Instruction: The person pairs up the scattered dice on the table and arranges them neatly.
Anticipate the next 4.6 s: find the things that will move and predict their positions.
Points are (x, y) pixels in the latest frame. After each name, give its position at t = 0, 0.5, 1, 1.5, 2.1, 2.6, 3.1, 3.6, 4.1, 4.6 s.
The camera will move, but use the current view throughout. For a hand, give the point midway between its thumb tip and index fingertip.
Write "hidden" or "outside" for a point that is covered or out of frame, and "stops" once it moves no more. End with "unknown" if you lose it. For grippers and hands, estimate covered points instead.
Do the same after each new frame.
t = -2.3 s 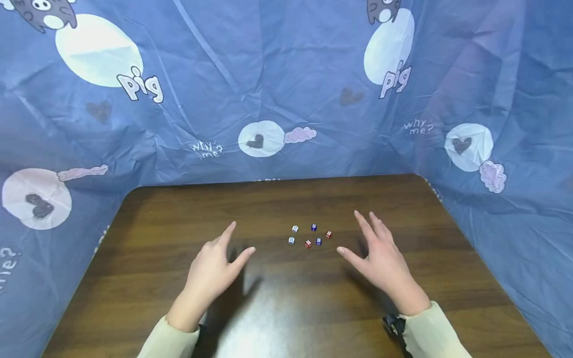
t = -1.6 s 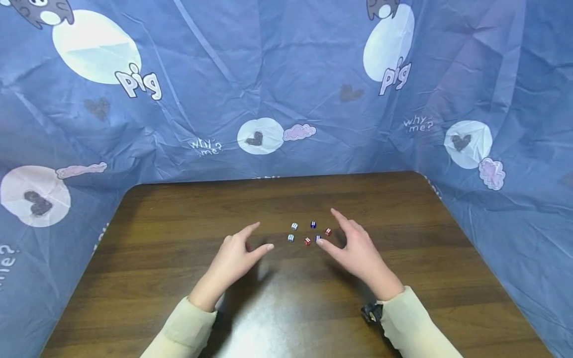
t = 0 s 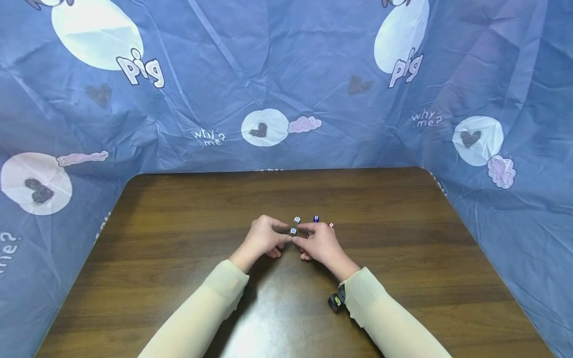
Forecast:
white die: (293, 231) (294, 231) (294, 233) (289, 249) (283, 260) stops
left hand: (288, 230) (292, 231) (293, 233) (287, 249) (282, 261) (282, 260) (280, 261) stops
right hand: (291, 230) (293, 231) (296, 232) (291, 244) (281, 258) stops

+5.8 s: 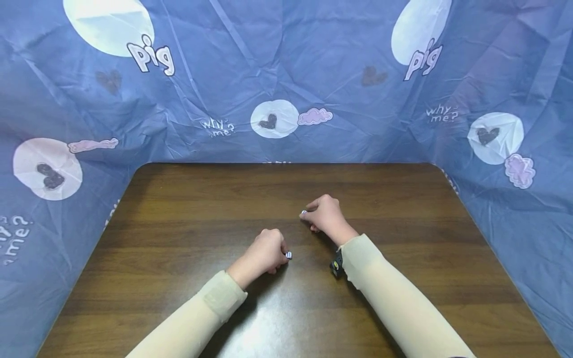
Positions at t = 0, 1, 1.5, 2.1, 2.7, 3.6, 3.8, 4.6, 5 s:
white die: (303, 214) (303, 214) (301, 223) (295, 253) stops
left hand: (284, 256) (284, 256) (285, 256) (283, 256) (284, 256) (284, 257) (286, 257) (305, 223) (312, 226)
right hand: (299, 210) (299, 214) (296, 224) (292, 252) stops

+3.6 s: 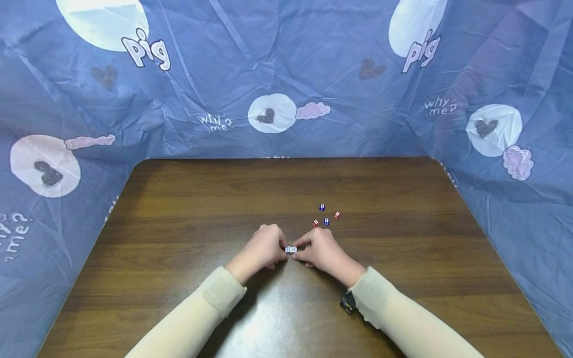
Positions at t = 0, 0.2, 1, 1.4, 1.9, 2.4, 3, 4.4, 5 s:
red die: (316, 223) (316, 223) (316, 223) (316, 223) (316, 223) (316, 223) (303, 220) (288, 237) (288, 238)
left hand: (283, 252) (285, 252) (303, 218) (310, 220) (309, 223) (306, 222) (301, 221) (286, 237) (285, 238)

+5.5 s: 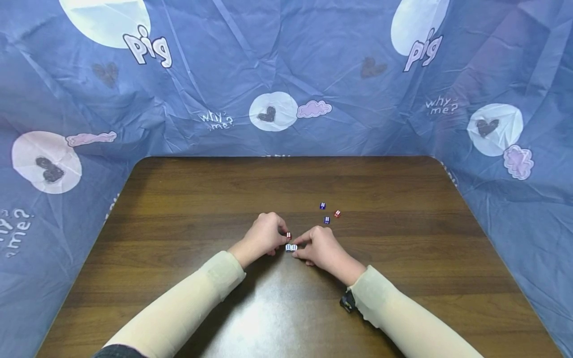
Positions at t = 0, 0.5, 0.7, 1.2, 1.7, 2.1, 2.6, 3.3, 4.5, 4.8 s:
red die: (338, 213) (338, 213) (338, 213) (338, 213) (338, 213) (338, 213) (338, 213) (338, 213) (326, 217) (317, 221)
right hand: (288, 248) (290, 247) (296, 243) (319, 217) (333, 211) (331, 213) (330, 214) (331, 214) (320, 218) (311, 222)

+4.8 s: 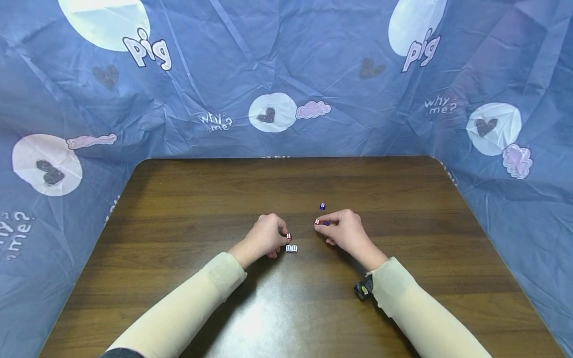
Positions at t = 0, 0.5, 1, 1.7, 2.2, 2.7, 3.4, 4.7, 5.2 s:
red die: (317, 222) (303, 232) (296, 236) stops
left hand: (286, 239) (286, 239) (286, 238) (287, 239) (287, 239) (287, 238) (286, 238) (310, 202) (314, 205)
right hand: (311, 223) (298, 233) (292, 236) stops

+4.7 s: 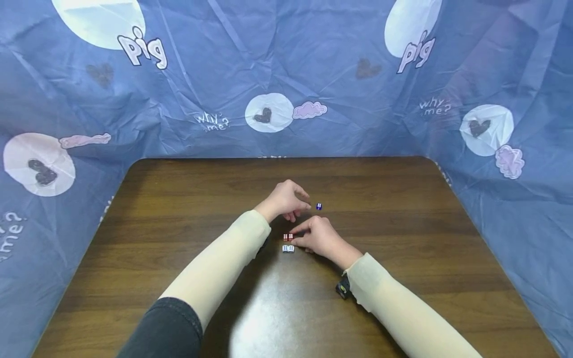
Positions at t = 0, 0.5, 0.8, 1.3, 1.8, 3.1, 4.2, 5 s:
blue die: (319, 207) (319, 207) (319, 207) (319, 206) (319, 206) (302, 207) (286, 227) (285, 227)
left hand: (306, 202) (310, 205) (311, 206) (314, 206) (316, 206) (300, 208) (284, 226) (284, 227)

